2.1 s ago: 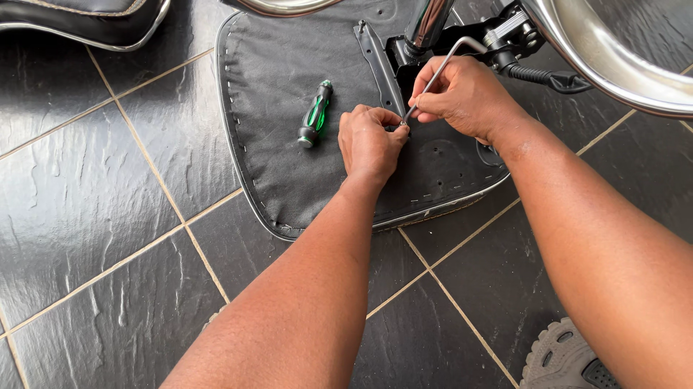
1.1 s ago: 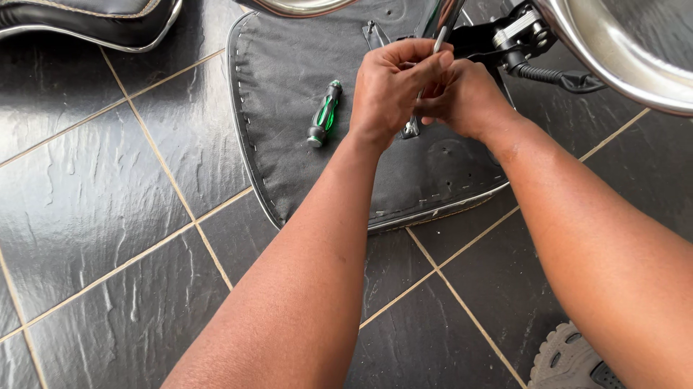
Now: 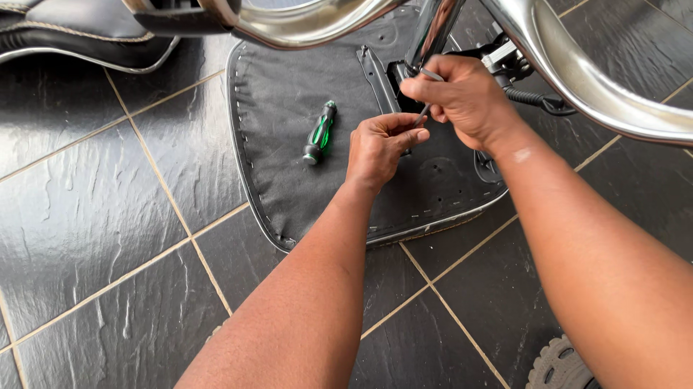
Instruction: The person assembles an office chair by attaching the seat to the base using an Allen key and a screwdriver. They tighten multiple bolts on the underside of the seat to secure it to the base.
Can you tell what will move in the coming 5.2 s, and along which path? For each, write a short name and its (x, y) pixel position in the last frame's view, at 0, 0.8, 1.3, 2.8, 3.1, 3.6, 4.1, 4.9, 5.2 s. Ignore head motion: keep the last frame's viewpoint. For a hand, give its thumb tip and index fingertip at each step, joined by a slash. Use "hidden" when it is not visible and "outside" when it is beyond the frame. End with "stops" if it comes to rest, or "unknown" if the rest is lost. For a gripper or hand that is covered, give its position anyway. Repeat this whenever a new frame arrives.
silver L-shaped Allen key: (427, 105) (414, 101) (420, 109) (415, 105) (410, 106) (413, 108) (412, 115) (408, 106) (412, 122)
left hand: (425, 130)/(420, 121) (409, 127)/(406, 127) (420, 137)/(414, 128) (400, 146)/(398, 134) (410, 146)/(401, 139) stops
right hand: (403, 85)/(418, 90) (423, 63)/(430, 87) (408, 77)/(429, 92) (414, 71)/(415, 75) (437, 72)/(412, 87) (422, 64)/(414, 73) (428, 94)/(417, 93) (414, 85)/(396, 82) (415, 102)/(420, 98)

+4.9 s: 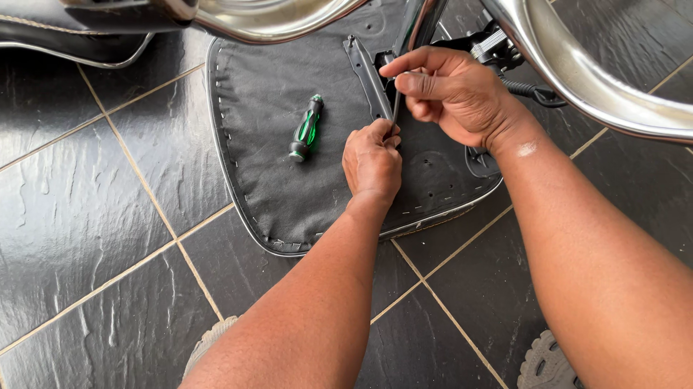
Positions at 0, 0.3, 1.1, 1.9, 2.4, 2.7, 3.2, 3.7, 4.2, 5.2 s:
silver L-shaped Allen key: (397, 99) (402, 116) (400, 113) (397, 108) (401, 100) (402, 98) (398, 103) (400, 102) (408, 101) (410, 102)
left hand: (393, 138)/(394, 134) (398, 140)/(393, 130) (391, 143)/(385, 123) (394, 138)/(390, 133) (392, 138)/(386, 130) (400, 134)/(390, 136) (398, 139)/(393, 131) stops
right hand: (402, 78)/(385, 74) (404, 96)/(409, 90) (401, 90)/(401, 103) (411, 87)/(393, 97) (401, 78)/(392, 72) (402, 71)/(399, 73) (398, 88)/(409, 90) (414, 57)/(390, 78) (402, 74)/(406, 64) (401, 78)/(409, 77)

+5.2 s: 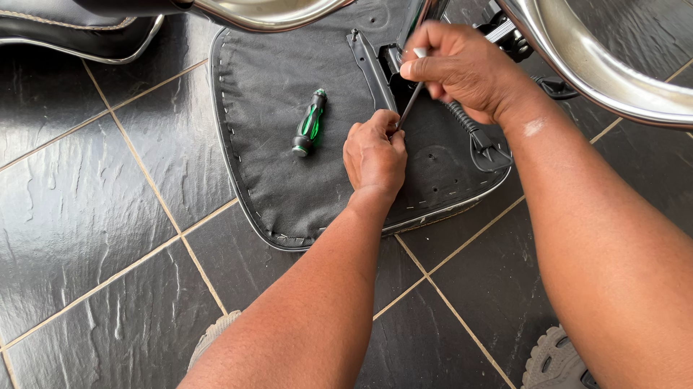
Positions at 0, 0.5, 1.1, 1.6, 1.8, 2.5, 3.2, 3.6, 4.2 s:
silver L-shaped Allen key: (414, 95) (404, 97) (405, 100) (401, 92) (401, 94) (401, 101) (411, 95) stops
left hand: (400, 133)/(398, 125) (399, 136)/(397, 132) (404, 124)/(395, 123) (404, 116)/(397, 120) (400, 120)/(398, 118) (401, 133)/(398, 122) (398, 137)/(393, 127) (397, 134)/(398, 128) (402, 127)/(399, 123)
right hand: (405, 71)/(413, 70) (427, 68)/(396, 86) (417, 80)/(407, 84) (417, 52)/(404, 70) (419, 70)/(396, 74) (411, 71)/(401, 85) (415, 53)/(417, 57) (423, 68)/(395, 80) (408, 79)/(419, 77)

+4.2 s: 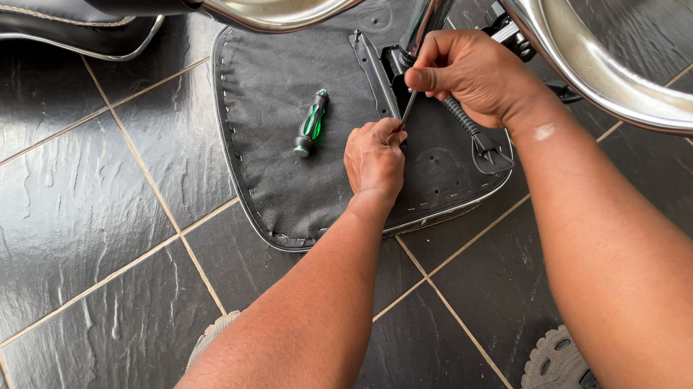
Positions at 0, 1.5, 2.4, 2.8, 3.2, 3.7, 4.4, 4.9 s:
green and black screwdriver: (311, 122) (298, 108) (354, 53) (359, 58) (366, 45) (391, 43) (406, 12) (417, 7)
left hand: (404, 129)/(400, 125) (324, 130)/(293, 101) (344, 56)/(347, 34) (349, 57)/(353, 38) (348, 23)/(344, 33) (367, 14)/(383, 27) (433, 39)/(414, 37) (453, 40)/(427, 31)
right hand: (412, 81)/(422, 79) (441, 36)/(428, 62) (430, 66)/(423, 68) (428, 69)/(424, 71) (422, 70)/(417, 71) (433, 72)/(432, 61) outside/(436, 20) outside/(408, 21)

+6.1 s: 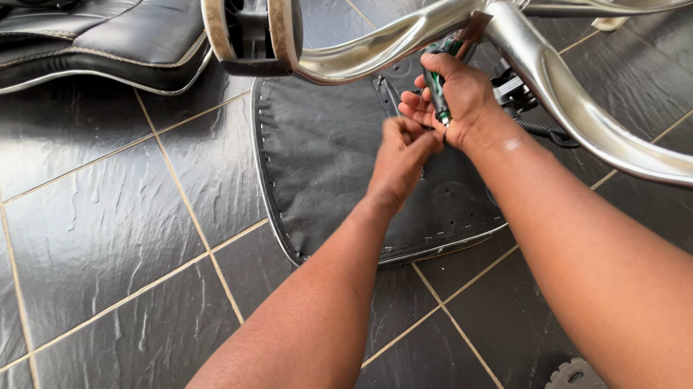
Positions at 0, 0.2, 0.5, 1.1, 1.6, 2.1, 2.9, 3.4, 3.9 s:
silver L-shaped Allen key: (439, 140) (440, 140) (436, 141) (437, 135) (442, 135) (429, 166) (432, 136) (415, 134) (428, 140)
green and black screwdriver: (437, 86) (433, 96) (420, 94) (424, 89) (428, 90) (443, 111) (482, 102) (476, 114) (493, 131)
left hand: (440, 139)/(425, 127) (447, 155)/(450, 150) (446, 151)/(443, 133) (445, 161)/(445, 148) (443, 166)/(442, 149) (420, 187)/(420, 180) (433, 155)/(431, 149) (419, 158)/(419, 152) (426, 163)/(424, 158)
right hand: (427, 58)/(423, 81) (418, 65)/(412, 81) (401, 101)/(415, 104) (408, 82)/(409, 86) (417, 73)/(412, 82) (442, 104)/(440, 104) (486, 83)/(483, 92) (475, 93)/(511, 99) (505, 111)/(519, 126)

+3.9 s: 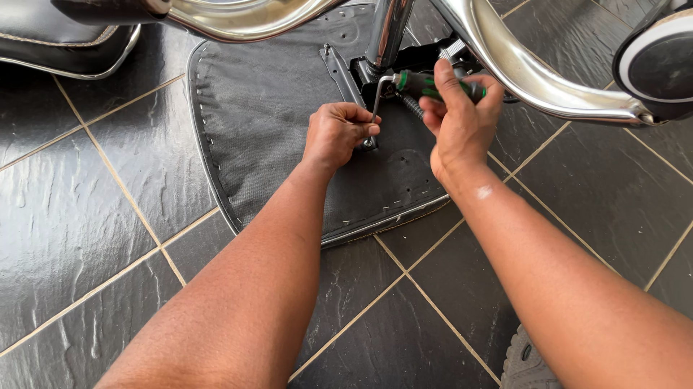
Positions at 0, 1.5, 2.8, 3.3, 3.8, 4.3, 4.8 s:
green and black screwdriver: (439, 86) (398, 138) (367, 124) (364, 115) (338, 106) (325, 84) (333, 65)
left hand: (378, 128)/(376, 123) (373, 121)/(370, 124) (299, 132)/(341, 116) (285, 124)/(344, 115) (233, 96)/(292, 98) (231, 57)/(276, 64) (252, 20)/(274, 22)
right hand: (447, 64)/(465, 80) (392, 122)/(375, 135) (375, 58)/(375, 66) (400, 72)/(367, 101) (384, 87)/(364, 108) (387, 86)/(363, 107) (388, 89)/(363, 113)

